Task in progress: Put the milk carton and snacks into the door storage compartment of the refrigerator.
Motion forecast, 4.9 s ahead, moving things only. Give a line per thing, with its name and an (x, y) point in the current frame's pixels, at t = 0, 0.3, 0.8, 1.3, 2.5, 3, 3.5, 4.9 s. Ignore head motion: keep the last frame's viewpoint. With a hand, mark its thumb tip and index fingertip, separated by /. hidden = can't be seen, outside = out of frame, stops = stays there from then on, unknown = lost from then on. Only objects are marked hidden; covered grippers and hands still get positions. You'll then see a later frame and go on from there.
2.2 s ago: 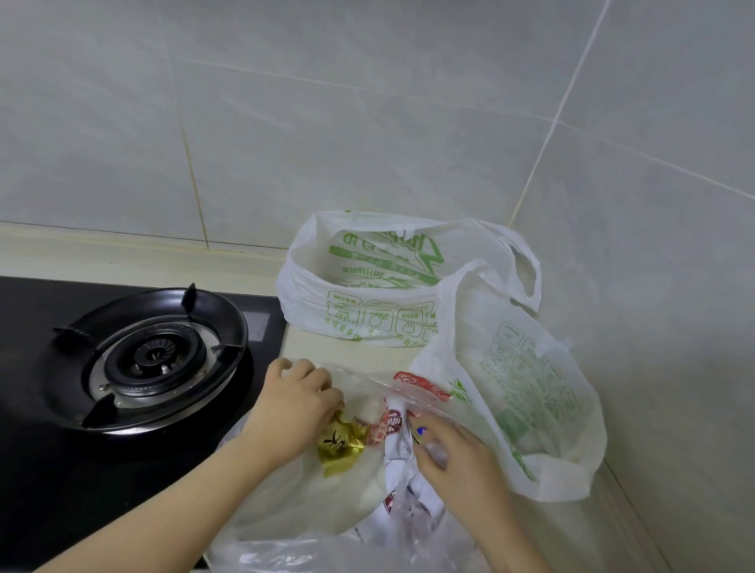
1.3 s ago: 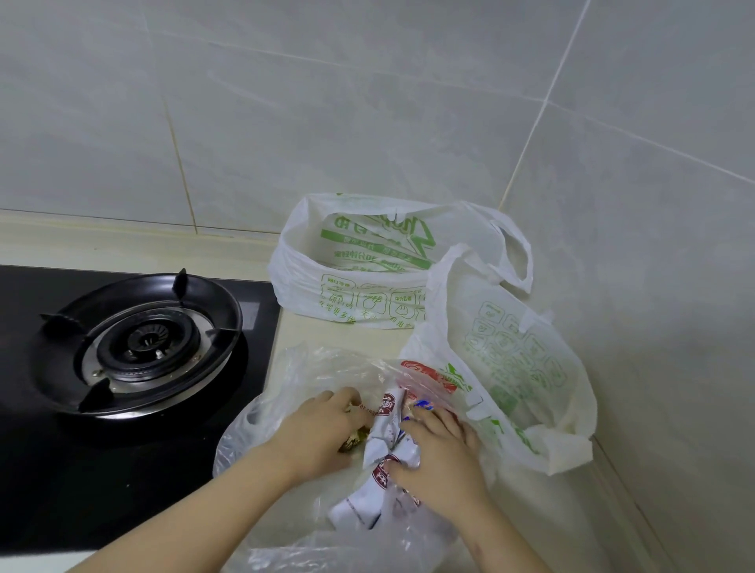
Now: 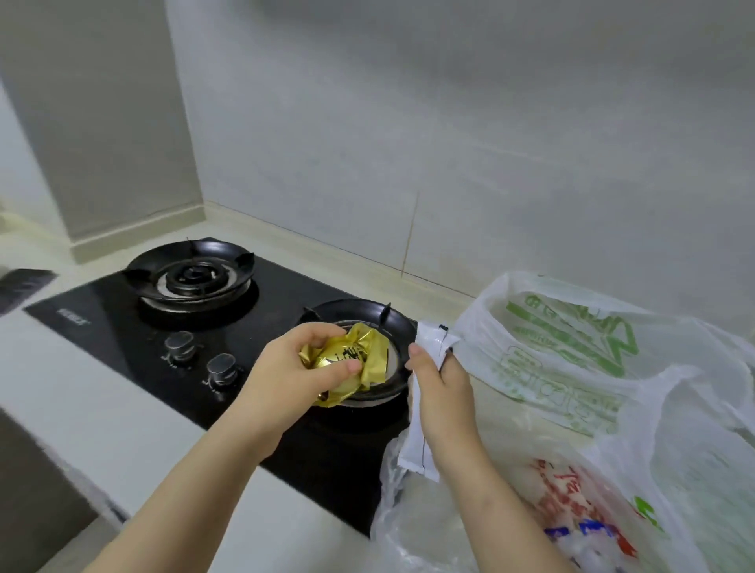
gold foil-wrapped snack: (346, 360) (236, 403) hidden hidden hidden hidden hidden hidden
long white snack packet: (425, 399) (327, 420) hidden hidden hidden hidden hidden hidden
left hand: (360, 362)/(350, 332) (258, 403)/(240, 367) unknown
right hand: (412, 342)/(401, 348) (295, 352)/(285, 369) unknown

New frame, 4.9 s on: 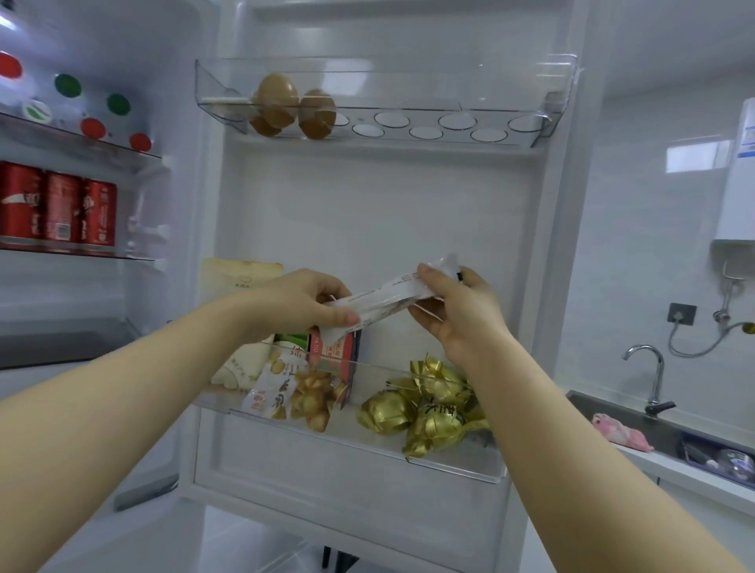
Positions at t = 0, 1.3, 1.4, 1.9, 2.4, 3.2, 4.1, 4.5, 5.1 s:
long white snack packet: (383, 300) (254, 374) (251, 380) (255, 381) (260, 382) (266, 395) hidden hidden hidden
left hand: (362, 318)/(359, 313) (248, 332)/(229, 344) (245, 334)/(228, 354) (302, 332)/(300, 358) (304, 327)/(303, 362) (316, 311)/(315, 326) outside unknown
right hand: (416, 267)/(425, 268) (262, 328)/(278, 365) (256, 331)/(274, 373) (338, 348)/(339, 370) (340, 369)/(333, 363) (355, 320)/(358, 314) outside unknown

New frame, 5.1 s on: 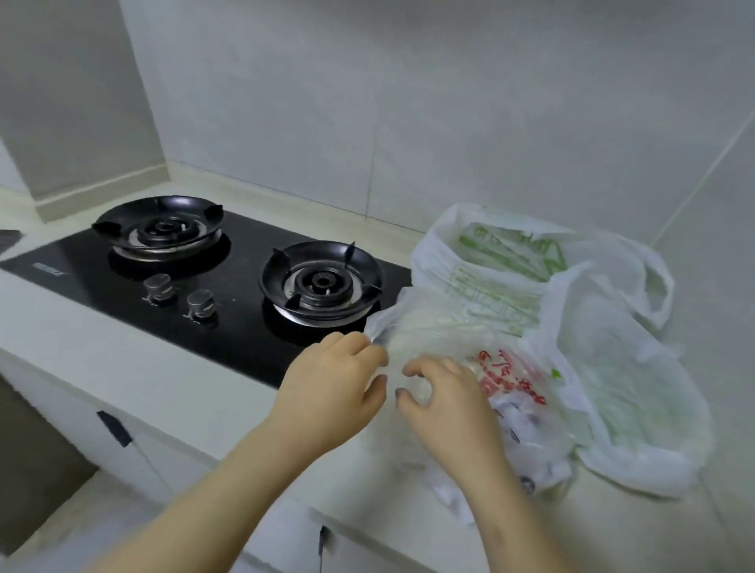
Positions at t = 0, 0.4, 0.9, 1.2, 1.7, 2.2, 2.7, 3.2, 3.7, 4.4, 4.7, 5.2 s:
long white snack packet: hidden hidden (488, 420) (488, 420) (510, 450) (482, 428) (469, 418) (462, 370) (447, 314) (271, 312) (11, 417) hidden
long white snack packet: hidden hidden hidden hidden hidden (503, 452) (470, 449) (478, 414) (478, 354) (334, 334) (165, 406) hidden
clear plastic bag with red print: (472, 390) (472, 390) (450, 388) (462, 385) (460, 375) (460, 375) (460, 375) (460, 375) (460, 375) (460, 375) (460, 375) hidden
left hand: (380, 374)/(376, 375) (431, 391)/(433, 400) (473, 412)/(474, 410) (495, 426)/(498, 407) (499, 457)/(509, 416) (469, 435)/(465, 401) (455, 414)/(446, 416) (456, 376)/(443, 381) (453, 327)/(450, 322) (275, 313)/(270, 325) (23, 413)/(24, 430) unknown
right hand: (400, 380)/(399, 357) (454, 397)/(451, 366) (497, 422)/(498, 425) (531, 437)/(539, 456) (543, 482)/(533, 443) (511, 460)/(511, 414) (477, 419)/(505, 402) (468, 397)/(475, 389) (477, 322)/(480, 318) (314, 293)/(318, 305) (109, 355)/(124, 371) unknown

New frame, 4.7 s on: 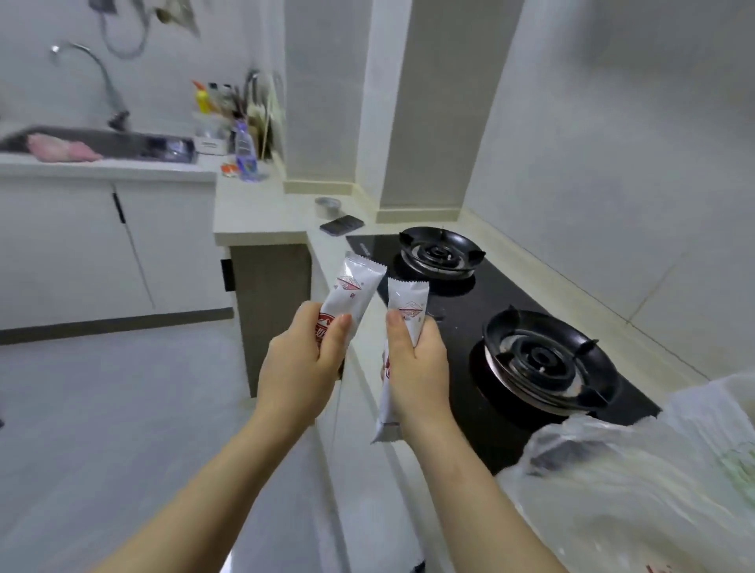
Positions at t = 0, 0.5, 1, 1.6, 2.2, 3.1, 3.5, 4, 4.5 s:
long white snack packet: (341, 310) outside hidden hidden hidden hidden hidden hidden hidden
long white snack packet: (398, 357) outside hidden hidden hidden hidden hidden hidden hidden
left hand: (344, 311)/(337, 321) outside unknown
right hand: (391, 307)/(392, 320) outside unknown

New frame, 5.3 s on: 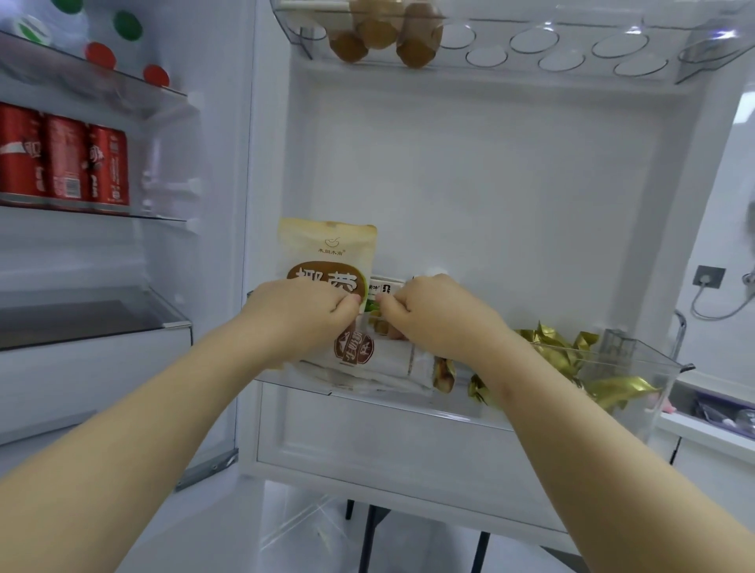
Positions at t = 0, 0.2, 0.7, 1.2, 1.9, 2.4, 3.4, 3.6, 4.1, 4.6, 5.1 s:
left hand: (355, 284)/(333, 319) (359, 286)/(340, 321) (463, 320)/(466, 297) outside unknown
right hand: (384, 289)/(414, 326) (387, 290)/(407, 323) (498, 334)/(495, 308) outside unknown

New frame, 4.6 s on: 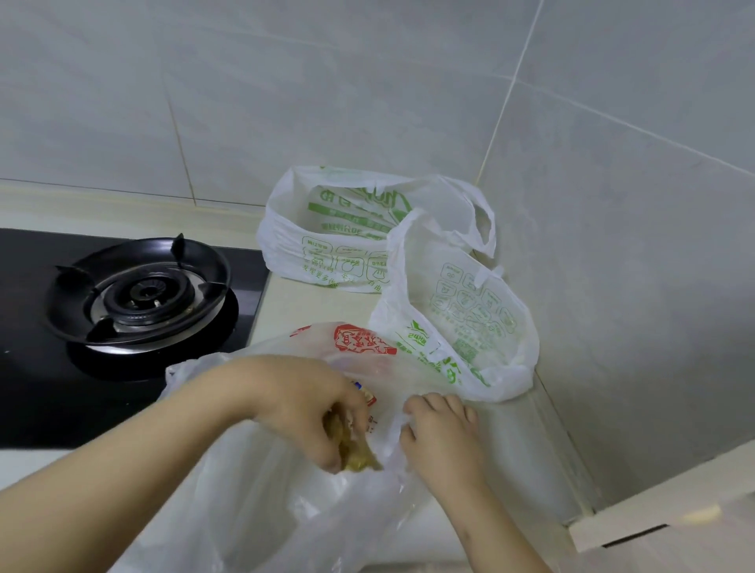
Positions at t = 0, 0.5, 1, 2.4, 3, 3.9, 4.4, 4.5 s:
long white snack packet: hidden hidden (412, 423) (392, 392) (381, 392) (259, 355) outside hidden
orange and white snack pouch: (350, 439) (314, 377) (307, 373) (323, 385) (330, 383) (98, 357) hidden hidden
clear plastic bag with red print: (313, 455) (316, 457) (329, 439) (308, 438) stops
left hand: (339, 464)/(369, 435) (312, 352)/(324, 328) (302, 354)/(319, 341) (333, 386)/(339, 379) (337, 392)/(335, 382) (103, 345)/(121, 333) unknown
right hand: (400, 434)/(400, 421) (381, 442)/(397, 466) (390, 445)/(417, 391) (386, 431)/(385, 427) (385, 412)/(385, 390) (242, 299)/(234, 314) unknown

